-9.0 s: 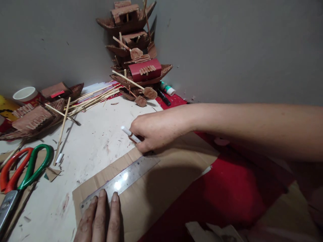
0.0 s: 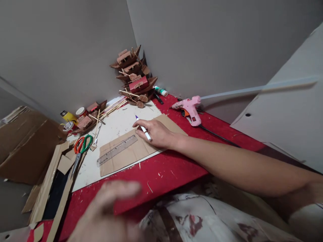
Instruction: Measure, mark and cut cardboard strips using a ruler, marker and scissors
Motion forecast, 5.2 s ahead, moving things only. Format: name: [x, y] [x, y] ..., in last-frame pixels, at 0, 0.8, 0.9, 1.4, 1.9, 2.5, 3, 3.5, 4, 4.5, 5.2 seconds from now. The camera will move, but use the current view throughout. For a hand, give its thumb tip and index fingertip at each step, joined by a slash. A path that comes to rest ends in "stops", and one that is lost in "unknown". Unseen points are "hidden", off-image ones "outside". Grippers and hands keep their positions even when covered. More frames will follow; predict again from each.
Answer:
white marker with purple tip: [144, 129] [151, 119] [151, 119] [152, 120] [149, 121] [147, 124] [146, 128] [146, 130] [148, 122] [149, 120] [176, 140]
clear plastic ruler: [118, 150] [114, 149] [112, 149] [95, 156] [100, 159] [122, 146] [124, 149] [124, 150] [125, 148] [138, 144] [136, 145]
rectangular cardboard sheet: [139, 147] [140, 144] [139, 143] [143, 146] [146, 150] [147, 150] [150, 152] [148, 153] [146, 151] [146, 151] [142, 151]
right hand: [137, 131]/[133, 129] [149, 129]/[144, 116] [149, 130]/[144, 117] [150, 133]/[145, 119] [147, 129]/[144, 119] [144, 130]/[141, 122] [143, 134]/[140, 127] [142, 135]/[140, 129] [144, 127]/[141, 120] [145, 127]/[142, 118] [175, 162]/[166, 133]

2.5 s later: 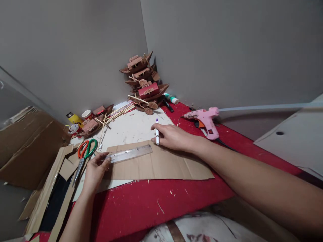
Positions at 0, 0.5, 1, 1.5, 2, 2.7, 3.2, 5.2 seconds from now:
white marker with purple tip: [157, 132] [156, 137] [156, 139] [160, 131] [162, 129] [191, 154] [191, 155] [190, 147]
clear plastic ruler: [129, 154] [131, 158] [131, 159] [133, 157] [146, 154] [145, 155] [145, 153] [148, 149]
rectangular cardboard sheet: [156, 161] [159, 164] [158, 165] [156, 162] [156, 162] [150, 161] [150, 160] [142, 167]
left hand: [113, 158]/[109, 154] [110, 158]/[106, 153] [139, 177]/[126, 157] [141, 179]/[128, 157] [167, 178]/[149, 151] [152, 183]/[139, 158] [152, 184]/[140, 158] [160, 174]/[153, 150]
right hand: [154, 139]/[151, 130] [153, 143]/[150, 136] [152, 144]/[149, 138] [155, 136]/[152, 128] [157, 137]/[153, 127] [190, 179]/[179, 145] [186, 178]/[179, 145] [184, 163]/[180, 136]

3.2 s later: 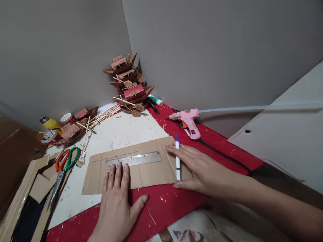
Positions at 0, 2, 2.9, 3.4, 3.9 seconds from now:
white marker with purple tip: [178, 158] [177, 149] [174, 150] [179, 149] [188, 142]
clear plastic ruler: [133, 160] [136, 156] [139, 160] [137, 172] [161, 193]
rectangular cardboard sheet: [139, 166] [132, 176] stops
left hand: [142, 194]/[128, 165] [150, 181]/[142, 156] [130, 176]/[127, 171] [133, 184]/[133, 194] [142, 197]/[140, 193]
right hand: [175, 183]/[166, 148] [172, 166]/[166, 139] [173, 168]/[165, 141] [172, 172]/[165, 141] [167, 152]/[166, 142]

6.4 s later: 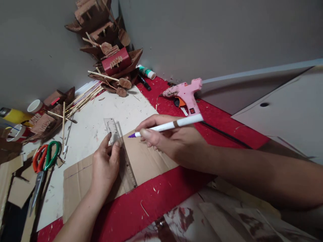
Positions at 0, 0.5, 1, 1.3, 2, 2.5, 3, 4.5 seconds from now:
white marker with purple tip: [167, 126] [141, 130] [140, 131] [141, 131] [139, 133] [138, 134] [138, 134] [147, 128]
right hand: [139, 132]/[138, 137] [130, 136]/[131, 138] [130, 137]/[131, 140] [130, 137]/[131, 139] [128, 139]/[131, 144] [129, 141]/[129, 144] [129, 141]/[130, 145] [131, 133]/[127, 133]

